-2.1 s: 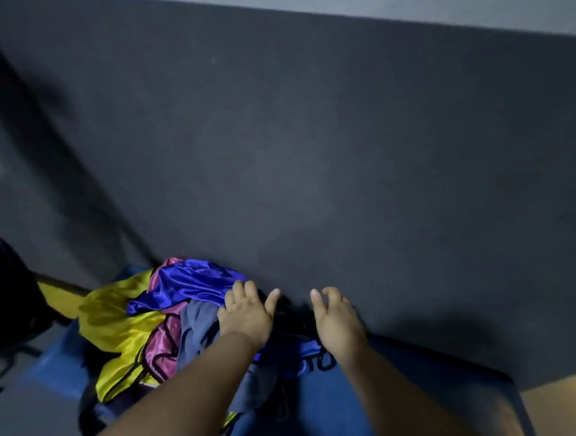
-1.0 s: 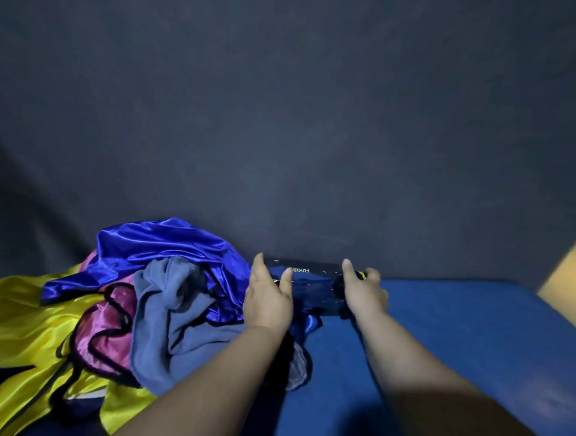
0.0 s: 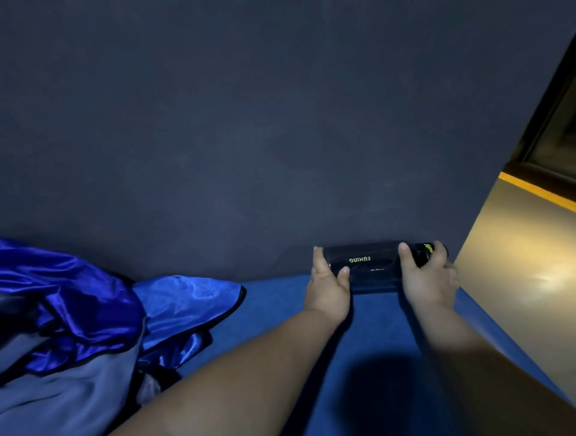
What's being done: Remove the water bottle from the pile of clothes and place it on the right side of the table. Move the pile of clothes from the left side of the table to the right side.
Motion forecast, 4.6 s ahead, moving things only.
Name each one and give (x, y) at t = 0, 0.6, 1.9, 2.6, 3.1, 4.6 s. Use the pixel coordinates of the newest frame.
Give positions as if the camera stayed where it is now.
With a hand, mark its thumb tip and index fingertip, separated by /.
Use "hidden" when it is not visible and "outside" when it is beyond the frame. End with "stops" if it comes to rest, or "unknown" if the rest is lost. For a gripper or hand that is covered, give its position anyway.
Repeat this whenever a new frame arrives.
bundle of royal blue, pink and gray clothes: (59, 337) (59, 337) (59, 337) (59, 337) (69, 310) (92, 312)
left hand: (344, 266)/(318, 244) (348, 263)/(323, 243) (270, 260)/(246, 243) outside outside outside
right hand: (405, 244)/(439, 243) (394, 253)/(431, 243) (312, 249)/(325, 242) (39, 295)/(65, 288) outside/(24, 242) outside/(30, 316)

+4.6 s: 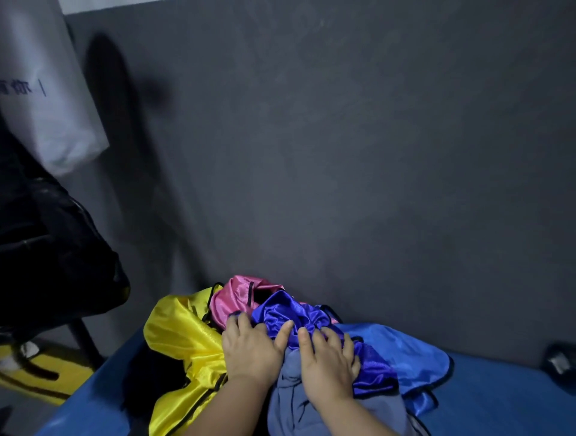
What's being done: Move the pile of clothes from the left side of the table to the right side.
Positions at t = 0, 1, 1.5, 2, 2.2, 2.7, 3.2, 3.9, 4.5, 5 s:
bundle of royal blue, pink and gray clothes: (292, 333) (304, 337) (318, 342) (323, 352) (329, 352) (413, 337) outside outside outside outside
left hand: (292, 319)/(264, 329) (295, 316)/(278, 325) (313, 317)/(270, 293) (320, 329)/(296, 342) (322, 330)/(307, 343) (404, 306)/(392, 307) outside/(553, 304) outside outside outside
right hand: (302, 328)/(307, 330) (317, 323)/(325, 321) (344, 324)/(341, 314) (336, 333)/(349, 329) (341, 332)/(352, 327) (436, 314)/(407, 304) outside outside outside outside

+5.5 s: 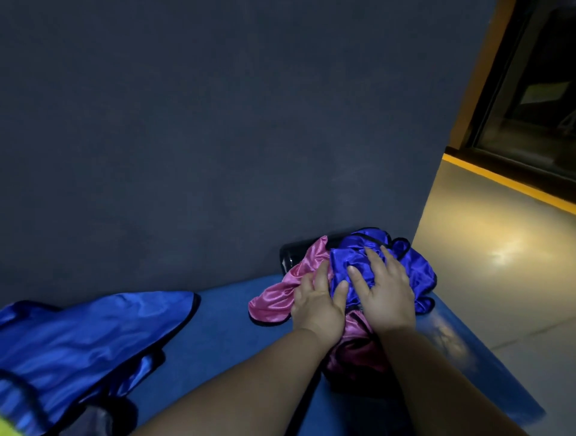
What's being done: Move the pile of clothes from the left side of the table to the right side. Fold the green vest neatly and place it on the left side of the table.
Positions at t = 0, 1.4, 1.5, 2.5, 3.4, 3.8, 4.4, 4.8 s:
bundle of royal blue, pink and gray clothes: (351, 292) (234, 317) stops
bundle of yellow and light blue vests: (76, 355) outside outside outside outside outside outside outside
left hand: (343, 281)/(323, 260) outside outside outside outside outside outside outside
right hand: (352, 267)/(367, 248) (7, 343)/(74, 320) outside/(63, 325) outside outside outside outside outside

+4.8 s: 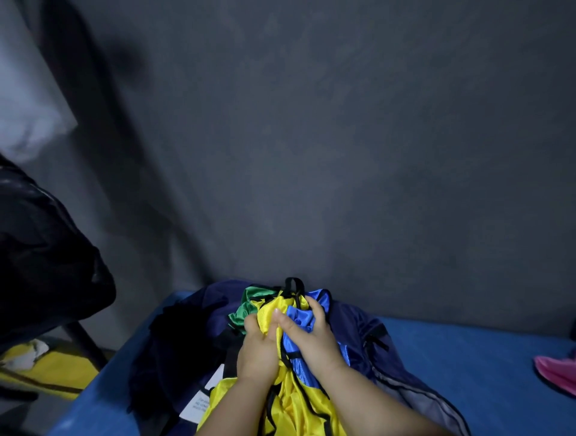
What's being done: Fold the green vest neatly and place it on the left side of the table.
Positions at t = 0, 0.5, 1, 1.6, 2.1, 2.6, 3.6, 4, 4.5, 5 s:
bundle of yellow and light blue vests: (286, 346) (300, 330) (424, 301) (500, 305) outside outside outside outside outside outside
green vest: (250, 306) (252, 303) (334, 257) (379, 255) (420, 346) (573, 376) (545, 370) (537, 367) outside outside
left hand: (273, 309)/(257, 312) (282, 285)/(263, 279) (411, 244)/(353, 226) (468, 233)/(412, 218) outside/(547, 206) outside outside outside outside/(571, 318) outside/(537, 386)
right hand: (276, 313)/(302, 292) (291, 303)/(316, 279) (407, 257)/(412, 232) (479, 254)/(460, 252) outside outside outside outside outside outside

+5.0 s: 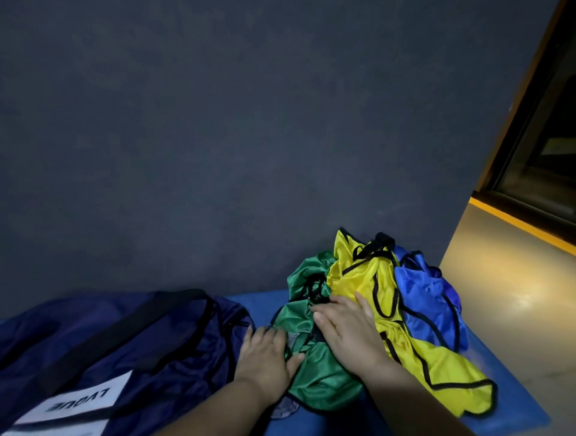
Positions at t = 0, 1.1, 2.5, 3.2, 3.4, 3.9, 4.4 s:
bundle of yellow and light blue vests: (396, 315) (399, 304) (396, 304) (368, 310) stops
green vest: (313, 342) (323, 308) (311, 301) (339, 317) stops
navy duffel bag: (121, 364) (121, 364) (121, 364) (121, 364) (128, 389) (136, 389) (79, 398)
left hand: (302, 348)/(285, 326) (390, 284)/(376, 254) (382, 288)/(362, 256) (179, 340)/(173, 305) (130, 358)/(114, 335) (127, 389)/(114, 359) (57, 393)/(47, 366)
right hand: (319, 312)/(307, 306) (413, 289)/(410, 263) (409, 286)/(412, 261) (241, 313)/(246, 318) (232, 323)/(249, 329) (170, 352)/(208, 318) (110, 366)/(144, 327)

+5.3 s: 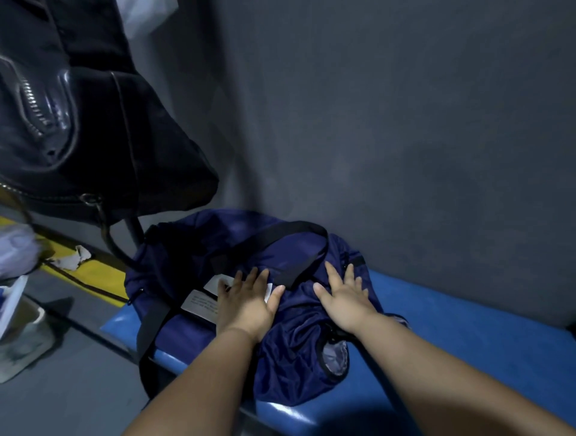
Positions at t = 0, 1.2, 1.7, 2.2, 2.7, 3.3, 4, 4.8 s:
green vest: (572, 331) (572, 331) (572, 331) (572, 331) (572, 331) (572, 331) outside outside
navy duffel bag: (252, 297) (233, 287) (225, 276) (278, 261) stops
left hand: (282, 285)/(264, 266) (271, 278)/(255, 259) (280, 276)/(267, 265) (485, 359)/(451, 326) outside outside outside outside
right hand: (314, 282)/(328, 260) (301, 283)/(315, 262) (358, 305)/(365, 284) (521, 371)/(522, 353) outside outside outside outside

